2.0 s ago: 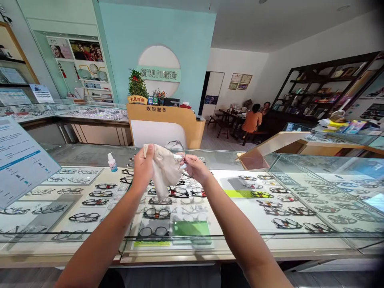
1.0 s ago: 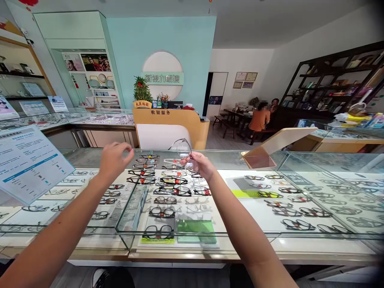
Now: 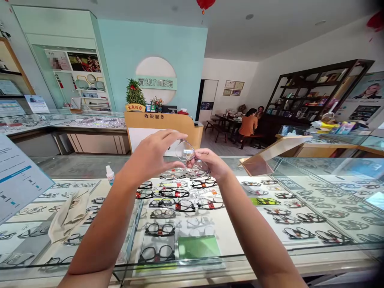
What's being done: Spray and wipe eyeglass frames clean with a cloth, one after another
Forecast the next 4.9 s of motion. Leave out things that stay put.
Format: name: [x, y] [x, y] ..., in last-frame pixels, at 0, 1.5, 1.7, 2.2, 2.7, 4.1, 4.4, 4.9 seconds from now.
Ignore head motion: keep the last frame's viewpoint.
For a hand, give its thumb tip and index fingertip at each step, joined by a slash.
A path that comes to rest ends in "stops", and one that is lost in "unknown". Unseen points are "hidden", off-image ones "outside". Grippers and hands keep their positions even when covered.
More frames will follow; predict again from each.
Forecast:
clear gray eyeglasses: [188, 156] [186, 126] stops
left hand: [185, 165]/[187, 139] [177, 133]/[163, 114] [177, 134]/[162, 115] [178, 133]/[164, 119] [181, 134]/[165, 120] [182, 134]/[164, 119] [185, 135]/[167, 120] [179, 134]/[164, 119]
right hand: [195, 155]/[192, 164] [198, 138]/[206, 120] [198, 137]/[207, 120] [200, 137]/[206, 120] [201, 136]/[206, 120] [204, 136]/[205, 118] [205, 136]/[206, 118] [208, 135]/[207, 117]

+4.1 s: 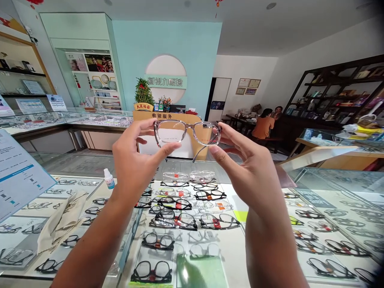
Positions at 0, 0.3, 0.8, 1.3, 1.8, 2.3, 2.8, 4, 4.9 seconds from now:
right hand: [210, 146]/[213, 122] [211, 145]/[214, 121] [215, 145]/[215, 121] [215, 143]/[217, 118] [212, 142]/[213, 121] [210, 141]/[207, 122] [209, 142]/[212, 123] [217, 133]/[214, 123] [229, 129]/[218, 125]

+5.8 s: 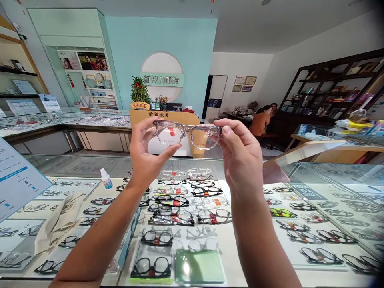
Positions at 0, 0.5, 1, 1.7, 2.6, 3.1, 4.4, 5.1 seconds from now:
clear gray eyeglasses: [187, 134] [182, 135] [183, 145] [190, 132] [164, 134] [137, 186] [134, 196] [122, 217]
black eyeglasses with red tag: [143, 202] [143, 202] [143, 202] [143, 202] [143, 202] [143, 202] [143, 202] [157, 192]
left hand: [185, 153]/[159, 119] [180, 150]/[154, 122] [186, 158]/[175, 126] [181, 144]/[179, 150] [166, 141]/[163, 144] [130, 188]/[130, 188] [130, 200]/[132, 198] [154, 184]/[148, 186]
right hand: [223, 126]/[215, 125] [215, 130]/[208, 128] [191, 145]/[190, 154] [196, 136]/[191, 141] [167, 156]/[159, 148] [197, 175]/[194, 176] [206, 168]/[202, 183] [211, 163]/[208, 179]

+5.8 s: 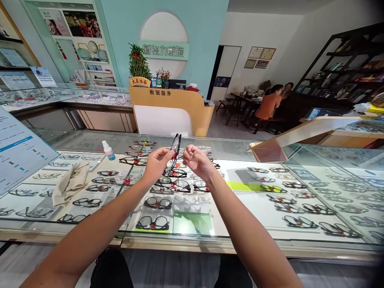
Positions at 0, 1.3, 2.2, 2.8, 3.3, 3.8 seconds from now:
black eyeglasses with red tag: [175, 154] [178, 157] [182, 159] [178, 156] [178, 155] [177, 151]
right hand: [187, 159]/[191, 152] [180, 152]/[188, 152] [187, 155]/[192, 153] [191, 151]/[188, 144] [201, 149]/[188, 141] [198, 146]/[193, 140]

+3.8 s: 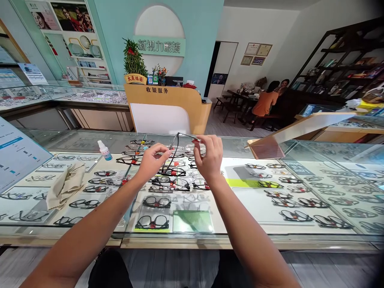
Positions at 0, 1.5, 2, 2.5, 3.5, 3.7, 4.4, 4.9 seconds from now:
black eyeglasses with red tag: [176, 150] [177, 147] [165, 138] [175, 144] [196, 136] [199, 132] [197, 133] [190, 135]
small white spray bottle: [105, 150] [105, 150] [105, 150] [105, 150] hidden hidden [138, 137] [162, 149]
left hand: [172, 152]/[169, 156] [174, 152]/[169, 152] [163, 143]/[159, 144] [174, 153]/[171, 151] [108, 133]/[99, 128] [114, 143]/[101, 137] [139, 127]/[137, 126] [163, 142]/[167, 142]
right hand: [197, 144]/[192, 138] [188, 150]/[195, 135] [186, 156]/[187, 145] [168, 160]/[169, 148] [180, 150]/[179, 144] [184, 147]/[183, 141] [185, 146]/[181, 145] [182, 148]/[178, 149]

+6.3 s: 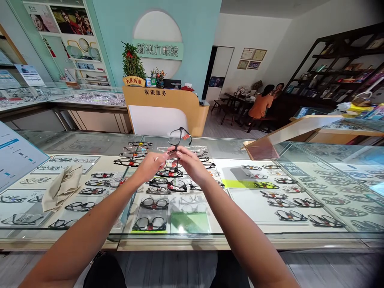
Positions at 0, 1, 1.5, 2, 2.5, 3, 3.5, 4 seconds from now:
beige cleaning cloth: [61, 188] [61, 188] [61, 188] [61, 188] [62, 188] [76, 183] [103, 174] [171, 167]
black eyeglasses with red tag: [178, 144] [180, 144] [180, 144] [181, 144] [183, 142] [184, 143] [184, 143] [188, 141]
small white spray bottle: [162, 161] [112, 132] [109, 147] [107, 149] [104, 153] stops
left hand: [168, 152]/[160, 168] [121, 136]/[119, 135] [120, 147]/[114, 144] unknown
right hand: [175, 152]/[168, 152] [179, 149]/[171, 148] [180, 148]/[173, 147] [181, 147]/[173, 147] [182, 146]/[174, 145] [183, 146]/[175, 144] [186, 144]/[177, 143] [193, 140]/[183, 139]

